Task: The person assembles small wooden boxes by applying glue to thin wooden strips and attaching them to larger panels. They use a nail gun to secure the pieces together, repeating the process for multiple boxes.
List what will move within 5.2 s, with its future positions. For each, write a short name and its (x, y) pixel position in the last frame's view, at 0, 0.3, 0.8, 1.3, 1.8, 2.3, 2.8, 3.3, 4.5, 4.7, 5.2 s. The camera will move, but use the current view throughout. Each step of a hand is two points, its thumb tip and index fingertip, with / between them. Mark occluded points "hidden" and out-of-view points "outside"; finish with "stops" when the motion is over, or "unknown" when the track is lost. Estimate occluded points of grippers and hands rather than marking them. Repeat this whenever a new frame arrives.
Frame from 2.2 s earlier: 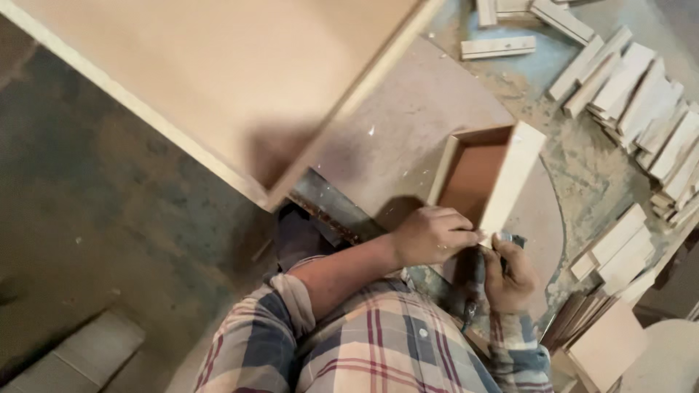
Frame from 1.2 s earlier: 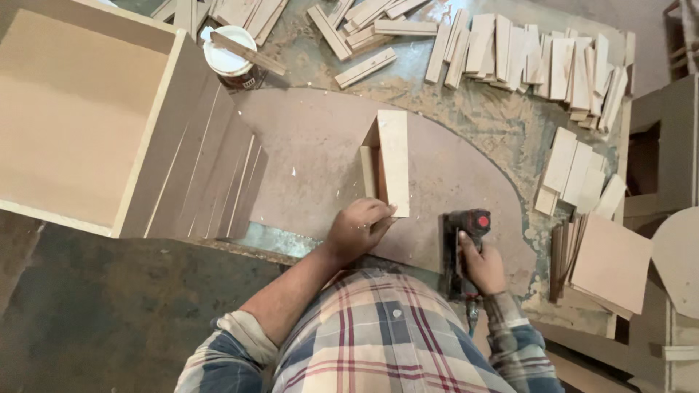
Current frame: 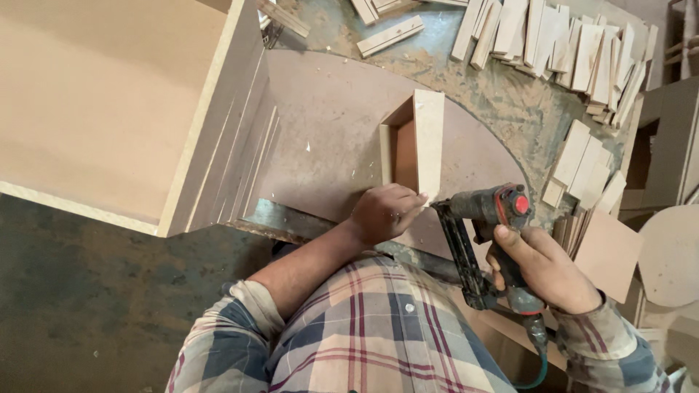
small wooden box: (415, 147) (418, 149) (416, 145) (391, 149) (394, 154) (394, 147) (411, 131) (411, 139) (397, 143) stops
pneumatic nail gun: (488, 238) (494, 240) (486, 237) (488, 208) (489, 212) (489, 212) hidden hidden (465, 210) (463, 234) (473, 235)
left hand: (419, 207)/(427, 197) (421, 210)/(428, 198) (414, 212)/(427, 196) (390, 204)/(378, 175) (352, 187)/(348, 164) (385, 210)/(391, 186) (399, 201)/(403, 187) (395, 205)/(397, 194) (390, 208)/(392, 199) (389, 208)/(391, 200) (393, 208)/(397, 199)
right hand: (500, 229)/(488, 249) (509, 229)/(496, 253) (498, 226)/(491, 253) (478, 215)/(501, 220) (431, 210)/(440, 184) (402, 211)/(401, 189) (424, 169)/(423, 152) (406, 164)/(407, 149) (462, 218)/(479, 215) (469, 215)/(463, 233) (487, 227)/(488, 264)

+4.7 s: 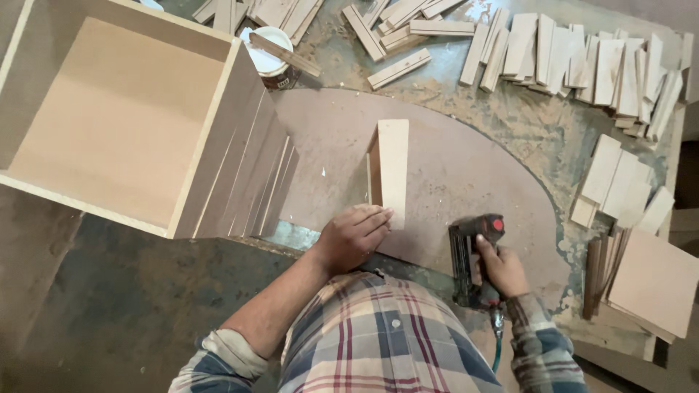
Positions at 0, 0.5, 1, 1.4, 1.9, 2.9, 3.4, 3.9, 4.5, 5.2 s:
small wooden box: (388, 170) (396, 171) (399, 168) (402, 171) (404, 169) (406, 166) (379, 175) (436, 197) (344, 33) (260, 42)
pneumatic nail gun: (477, 257) (469, 257) (461, 253) (463, 256) (464, 254) (465, 250) (491, 232) (510, 216) hidden hidden
left hand: (385, 233)/(387, 225) (388, 232)/(392, 223) (392, 230)/(394, 222) (388, 231)/(395, 217) (390, 232)/(397, 211) (391, 229)/(395, 206) (365, 215)/(341, 174) (364, 247)/(353, 202) (125, 218)/(42, 184) (220, 186)/(143, 146)
right hand: (481, 237)/(478, 255) (480, 249)/(486, 287) (470, 245)/(480, 283) (472, 249)/(477, 286) (470, 247)/(475, 283) (476, 246)/(483, 279) (462, 242)/(483, 224) (493, 211)/(477, 199) (371, 122)/(356, 83) (237, 76)/outside

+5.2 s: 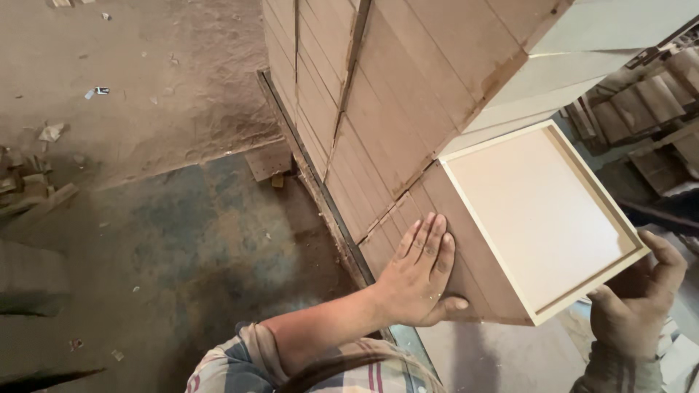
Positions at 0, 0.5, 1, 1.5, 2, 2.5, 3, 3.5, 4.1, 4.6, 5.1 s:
small wooden box: (535, 224) (525, 217) (582, 218) stops
narrow grooved wooden strip: (647, 364) (647, 364) (647, 364) (647, 364) (647, 364) (647, 364) (560, 369) outside (529, 389) (520, 380) (512, 392)
left hand: (464, 305)/(446, 235) (449, 303)/(430, 236) (479, 392)/outside outside outside (510, 329)/(518, 329) (527, 376)/(523, 376) outside outside/(517, 386) outside/(512, 372) outside/(513, 377)
right hand: (587, 287)/(645, 236) (575, 274)/(637, 243) outside outside outside (557, 368)/(568, 381) outside outside outside outside outside/(510, 380)

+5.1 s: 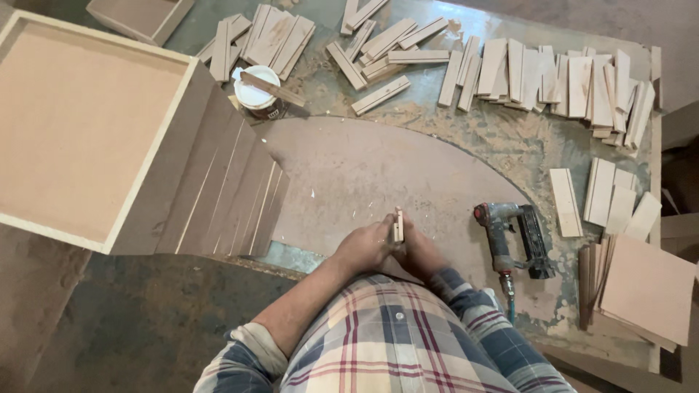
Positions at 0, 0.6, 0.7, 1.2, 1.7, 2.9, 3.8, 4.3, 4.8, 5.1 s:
narrow grooved wooden strip: (395, 226) (395, 229) (394, 228) (396, 229) (395, 230) (396, 229) (297, 184) (294, 181) (299, 194) (309, 195)
wide grooved wooden strip: (401, 226) (399, 228) (399, 227) (400, 229) (399, 230) (400, 229) (310, 198) (306, 192) (310, 204) (318, 202)
wooden glue stick: (271, 88) (271, 88) (271, 88) (271, 88) (271, 88) (271, 88) (260, 82) (271, 71) (262, 67) (307, 97)
left hand: (396, 248)/(391, 214) (399, 247)/(396, 215) (398, 247)/(397, 215) (390, 248)/(397, 217) (387, 247)/(394, 219) (400, 244)/(386, 245) (323, 229)/(319, 224) (325, 224)/(324, 220) (332, 228)/(330, 221) (336, 226)/(334, 216)
right hand: (393, 248)/(400, 215) (390, 247)/(398, 216) (388, 247)/(398, 216) (386, 247)/(395, 219) (384, 248)/(396, 219) (389, 245)/(396, 217) (291, 102)/(283, 95) (299, 85)/(296, 81) (293, 85)/(290, 85) (339, 114)/(336, 113)

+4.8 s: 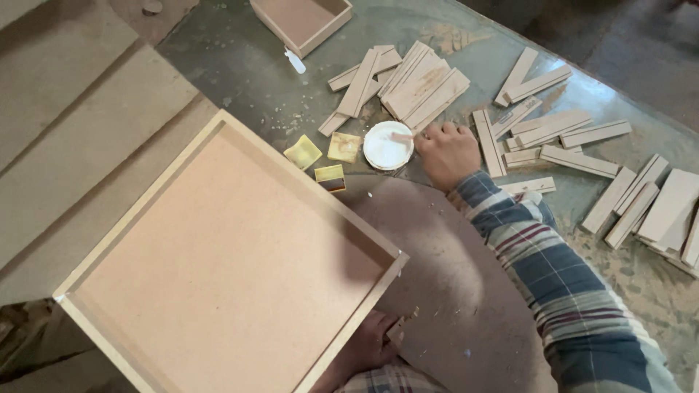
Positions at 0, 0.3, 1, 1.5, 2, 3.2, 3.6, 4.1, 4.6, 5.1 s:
narrow grooved wooden strip: (395, 327) (407, 335) outside outside outside (501, 375) (497, 375) (495, 380) (492, 375) (489, 376)
wide grooved wooden strip: (399, 331) (411, 329) (480, 331) (478, 345) (477, 349) (478, 304) (476, 304) (473, 307) stops
wooden glue stick: (405, 138) (442, 189) outside outside outside outside outside outside outside outside
left hand: (403, 335)/(401, 322) (409, 337)/(409, 320) (473, 366)/(456, 352) (472, 382)/(455, 365) (471, 383)/(452, 368) (440, 304)/(457, 320) (438, 307)/(456, 320) (438, 310)/(452, 323) stops
right hand: (424, 152)/(419, 147) (462, 202)/(457, 197) outside outside outside outside outside outside outside outside

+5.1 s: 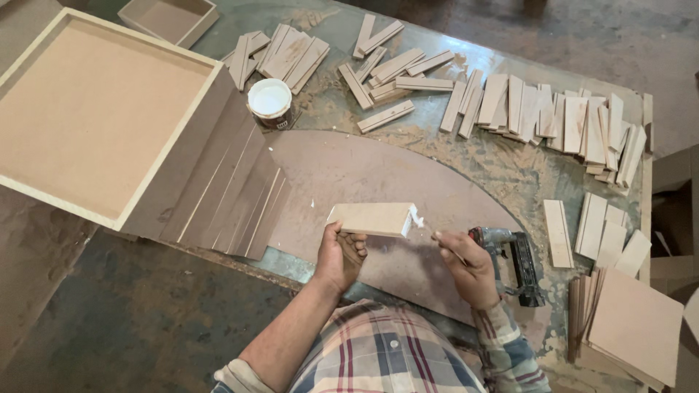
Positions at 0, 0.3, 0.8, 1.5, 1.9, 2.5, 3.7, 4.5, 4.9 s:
narrow grooved wooden strip: (370, 228) (367, 229) (337, 250) (332, 259) (374, 231) (311, 233) stops
wide grooved wooden strip: (370, 218) (368, 220) (347, 249) (360, 277) (386, 248) (409, 242) (407, 245) (381, 267) (383, 281)
wooden glue stick: (433, 233) (425, 231) (388, 204) (285, 116) stops
thin square MDF panel: (636, 323) (636, 323) (636, 323) (636, 323) (636, 323) (636, 323) (552, 280) (391, 287) (390, 298)
left hand: (339, 221)/(354, 228) (335, 226)/(350, 231) (321, 252)/(336, 264) (332, 248)/(337, 263) (381, 245)/(379, 244) (319, 239)/(319, 241) (406, 264)/(404, 224) (346, 267)/(343, 253) (347, 269)/(348, 266)
right hand: (444, 254)/(438, 239) (444, 257)/(436, 244) (411, 219)/(407, 211) (337, 186)/(333, 178) (385, 258)/(382, 236) (403, 273)/(391, 268) (623, 307)/(618, 304) (414, 288)/(410, 273) (412, 295)/(409, 279)

